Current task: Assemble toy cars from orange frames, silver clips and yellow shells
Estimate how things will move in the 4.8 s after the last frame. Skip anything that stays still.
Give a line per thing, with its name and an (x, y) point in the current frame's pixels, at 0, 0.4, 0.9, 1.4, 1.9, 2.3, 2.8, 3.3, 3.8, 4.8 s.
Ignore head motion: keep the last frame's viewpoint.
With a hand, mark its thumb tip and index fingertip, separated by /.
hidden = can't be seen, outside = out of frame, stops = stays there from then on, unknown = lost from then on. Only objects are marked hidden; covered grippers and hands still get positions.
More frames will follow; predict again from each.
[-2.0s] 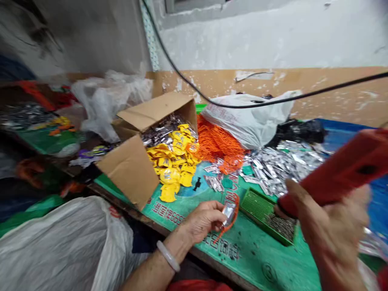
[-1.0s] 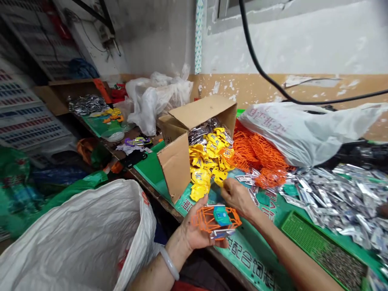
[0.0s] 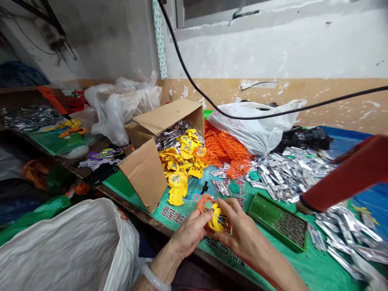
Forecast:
orange toy car frame with silver clips: (209, 212) (221, 224) (245, 228) (247, 237) (246, 239) (245, 239) (245, 240) (245, 237) (246, 237) (238, 224)
yellow car shell with blue marking: (218, 218) (240, 212) (251, 211) (247, 215) (246, 216) (245, 216) (244, 216) (245, 215) (246, 216) (240, 210)
left hand: (214, 210)/(216, 198) (225, 214)/(225, 199) (247, 238)/(259, 238) (246, 241)/(250, 247) (244, 243)/(248, 248) (244, 241)/(247, 247) (243, 242)/(248, 243) (243, 239)/(248, 208) (243, 240)/(249, 208) (244, 224)/(246, 215)
right hand: (213, 231)/(212, 200) (239, 222)/(237, 198) (260, 213)/(247, 200) (261, 217)/(234, 206) (261, 218)/(238, 210) (260, 218)/(239, 209) (258, 220)/(238, 210) (260, 221)/(240, 210) (260, 219)/(238, 208) (249, 213)/(236, 200)

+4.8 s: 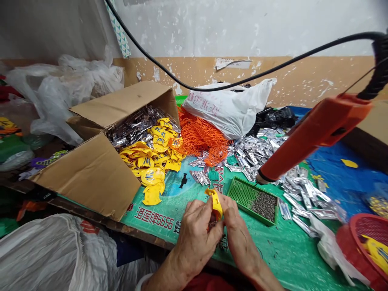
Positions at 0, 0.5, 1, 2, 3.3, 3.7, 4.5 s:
orange toy car frame with silver clips: (213, 218) (209, 240) (213, 245) (216, 242) (222, 236) stops
yellow car shell with blue marking: (215, 202) (211, 203) (213, 208) (217, 209) (223, 204) stops
orange-red electric screwdriver: (312, 136) (312, 136) (312, 136) (312, 136) (273, 150) (272, 150) (299, 157)
left hand: (219, 216)/(222, 207) (207, 210)/(216, 207) (214, 210)/(219, 209) (221, 213)/(221, 216) (228, 207)/(228, 210) stops
right hand: (223, 205)/(211, 193) (215, 208)/(213, 193) (214, 213)/(216, 202) (293, 164)/(322, 136) (243, 156)/(249, 159) (242, 157)/(249, 159) (252, 169)/(262, 148)

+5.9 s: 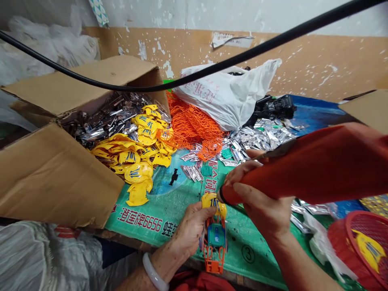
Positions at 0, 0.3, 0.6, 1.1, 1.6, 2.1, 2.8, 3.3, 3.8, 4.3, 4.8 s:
orange-red electric screwdriver: (306, 168) (314, 173) (330, 181) (294, 146) (285, 147) (282, 147) (345, 184) (333, 185) (336, 185) (336, 185) (328, 187)
right hand: (234, 183)/(237, 168) (238, 187)/(245, 165) (246, 190)/(256, 165) (247, 153)/(255, 155) (246, 153)/(253, 155) (243, 153)/(251, 155) (265, 195)/(283, 165) (259, 194)/(275, 167) (261, 194)/(278, 161) (260, 194)/(275, 159) (252, 196)/(267, 162)

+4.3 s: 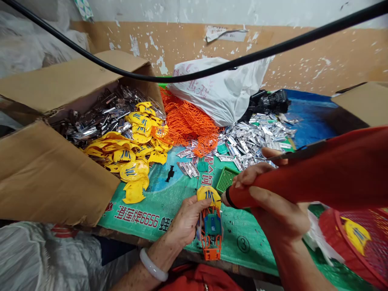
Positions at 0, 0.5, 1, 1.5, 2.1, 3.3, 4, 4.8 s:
orange toy car frame with silver clips: (211, 231) (210, 231) (209, 233) (209, 240) (212, 236) (212, 232) stops
yellow car shell with blue marking: (209, 196) (207, 196) (206, 196) (213, 203) (215, 201) (214, 198) stops
orange-red electric screwdriver: (318, 172) (312, 175) (314, 186) (315, 142) (280, 140) (277, 141) (281, 140) (277, 142)
left hand: (216, 199)/(215, 200) (214, 200)/(214, 201) (213, 200)/(212, 201) (219, 210)/(221, 210) (216, 207)/(220, 205) (215, 202)/(215, 202) (214, 202)/(215, 201) (211, 200)/(212, 199)
right hand: (250, 185)/(265, 151) (243, 188)/(258, 155) (239, 193)/(253, 166) (259, 152)/(272, 142) (241, 149)/(245, 150) (237, 150)/(242, 151) stops

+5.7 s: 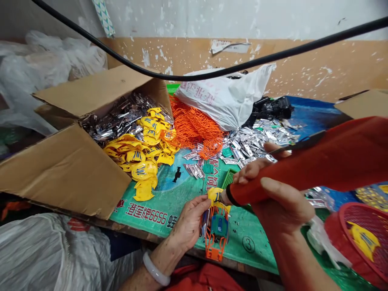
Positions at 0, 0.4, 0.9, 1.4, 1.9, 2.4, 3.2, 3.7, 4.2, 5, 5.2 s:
orange-red electric screwdriver: (315, 164) (307, 164) (305, 164) (302, 167) (303, 168) (301, 167) (303, 171) stops
right hand: (258, 178)/(268, 155) (258, 176)/(265, 150) (255, 178)/(265, 152) (242, 183)/(256, 153) (245, 183)/(259, 151) (247, 182)/(260, 151) (254, 184)/(268, 153) (252, 185)/(265, 156) (251, 185)/(263, 152) (260, 187)/(266, 160) (259, 185)/(268, 162)

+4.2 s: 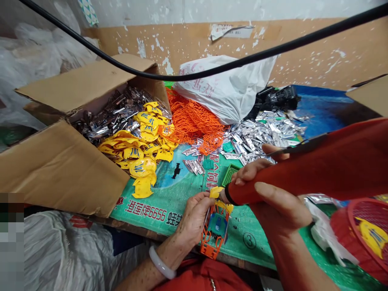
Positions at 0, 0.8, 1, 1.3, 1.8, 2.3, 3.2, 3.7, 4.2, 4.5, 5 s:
orange-red electric screwdriver: (315, 167) (313, 167) (312, 168) (313, 168) (312, 168) (312, 169) (310, 171) (312, 174) (323, 166) (329, 162) (334, 133)
right hand: (252, 183)/(266, 147) (262, 186)/(269, 156) (261, 184)/(271, 158) (255, 184)/(268, 154) (249, 185)/(263, 150) (250, 185)/(263, 157) (246, 185)/(256, 155) (243, 186)/(256, 158) unknown

